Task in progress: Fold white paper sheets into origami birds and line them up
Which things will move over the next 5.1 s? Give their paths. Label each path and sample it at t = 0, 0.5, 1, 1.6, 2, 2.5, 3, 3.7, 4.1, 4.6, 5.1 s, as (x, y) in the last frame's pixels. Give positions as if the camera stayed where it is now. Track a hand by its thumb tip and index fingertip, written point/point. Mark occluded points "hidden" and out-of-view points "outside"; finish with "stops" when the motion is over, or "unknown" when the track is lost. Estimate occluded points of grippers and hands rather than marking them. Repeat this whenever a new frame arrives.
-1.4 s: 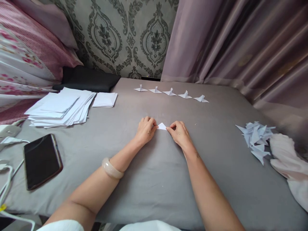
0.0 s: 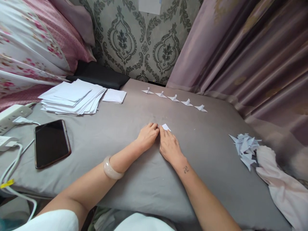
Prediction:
white origami paper sheet: (166, 128) (166, 128) (166, 127) (170, 126) (171, 128) (168, 127) (169, 128) (173, 131) (169, 129) (173, 128) (167, 125)
left hand: (155, 134)/(159, 133) (155, 134)/(159, 133) (161, 130)/(161, 126) (165, 129)/(167, 129) (167, 129)/(168, 128) (167, 128)/(166, 123) (167, 129)/(167, 123) (171, 138)/(175, 126) (169, 127)/(171, 124) (171, 126)/(171, 127) (164, 122)/(161, 123)
right hand: (165, 139)/(160, 127) (164, 139)/(158, 127) (177, 131)/(175, 124) (174, 128)/(175, 124) (171, 131)/(174, 123) (171, 130)/(174, 122) (174, 129)/(173, 123) (170, 130)/(176, 122) (173, 131)/(172, 130) (182, 126)/(183, 123) (174, 130)/(178, 123)

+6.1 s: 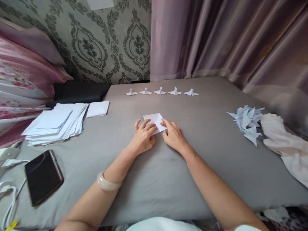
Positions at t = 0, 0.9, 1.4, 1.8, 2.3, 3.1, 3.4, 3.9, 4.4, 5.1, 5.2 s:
left hand: (151, 136)/(159, 130) (155, 131)/(154, 134) stops
right hand: (166, 132)/(161, 120) (162, 133)/(162, 132) (163, 130)/(162, 131) (163, 129)/(163, 130) (167, 129)/(163, 128) (164, 135)/(155, 134) (163, 135)/(154, 133) (167, 135)/(157, 134) (176, 132)/(166, 132) (166, 128)/(164, 127) (164, 128)/(163, 128)

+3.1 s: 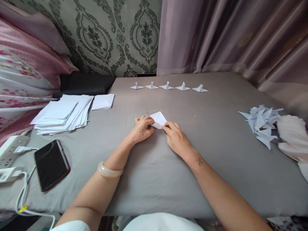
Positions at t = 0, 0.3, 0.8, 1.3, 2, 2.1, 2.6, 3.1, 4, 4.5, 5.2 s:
white origami paper sheet: (158, 120) (160, 120) (160, 119) (161, 119) (161, 119) (160, 119) (159, 112) (159, 120) (159, 120) (161, 119) (162, 120)
right hand: (169, 132)/(160, 131) (169, 132)/(160, 129) (172, 132)/(163, 130) (182, 129)/(171, 129) (172, 125)/(170, 124) (170, 125)/(169, 124) (172, 122)/(169, 123) (171, 128)/(168, 130) (170, 130)/(162, 131) (170, 131)/(162, 131) (184, 130)/(175, 132)

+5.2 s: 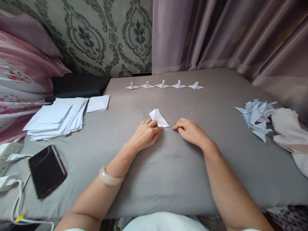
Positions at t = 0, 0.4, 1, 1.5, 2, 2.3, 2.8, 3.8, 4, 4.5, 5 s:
white origami paper sheet: (159, 119) (158, 119) (159, 115) (160, 119) (160, 120) (162, 119) (161, 118) (164, 118) (165, 119) (165, 119) (163, 117)
left hand: (160, 132)/(164, 129) (165, 134)/(168, 127) (157, 123)/(156, 112) (155, 128)/(160, 129) (161, 128)/(159, 131) (160, 124)/(161, 124) (151, 127)/(159, 119) (161, 130)/(165, 129) (163, 132)/(166, 130) (167, 135)/(170, 128) (160, 126)/(160, 119)
right hand: (181, 128)/(172, 131) (179, 127)/(172, 129) (168, 122)/(164, 123) (172, 125)/(166, 126) (170, 127)/(169, 129) (170, 126)/(170, 127) (170, 129)/(164, 130) (174, 131)/(165, 134) (179, 132)/(172, 136) (176, 127)/(173, 127) (170, 125)/(167, 126)

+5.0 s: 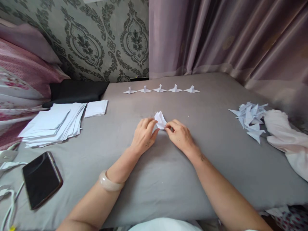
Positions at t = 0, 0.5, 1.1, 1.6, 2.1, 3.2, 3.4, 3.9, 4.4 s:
white origami paper sheet: (160, 121) (157, 124) (157, 124) (157, 124) (159, 123) (159, 123) (159, 124) (163, 130) (153, 114)
left hand: (158, 129)/(158, 123) (157, 132)/(159, 135) (158, 130)/(158, 129) (152, 129)/(155, 120) (158, 133)/(160, 133) (158, 133)/(158, 133) (155, 130)/(157, 129) (160, 129)/(161, 130) (145, 116)/(146, 119)
right hand: (167, 128)/(165, 129) (166, 131)/(165, 134) (166, 131)/(164, 132) (167, 134)/(160, 135) (168, 135)/(162, 138) (166, 132)/(168, 129) (163, 131)/(164, 133) (165, 125)/(165, 128) (172, 118)/(173, 113)

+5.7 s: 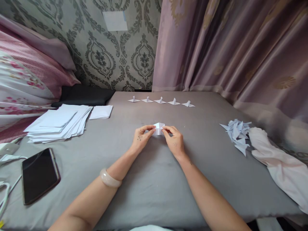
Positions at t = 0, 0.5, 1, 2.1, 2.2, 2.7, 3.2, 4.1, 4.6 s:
left hand: (156, 130)/(156, 128) (157, 131)/(157, 130) (157, 131)/(158, 131) (160, 132)/(158, 130) (160, 132)/(159, 131) (160, 135)/(156, 134) (161, 136)/(158, 135) (156, 132)/(157, 134) (151, 132)/(155, 132)
right hand: (164, 130)/(162, 128) (163, 130)/(161, 129) (162, 131)/(160, 131) (159, 134)/(158, 131) (160, 133)/(160, 130) (166, 128)/(166, 125) (159, 133)/(158, 133) (159, 134)/(159, 133) (160, 133)/(156, 135)

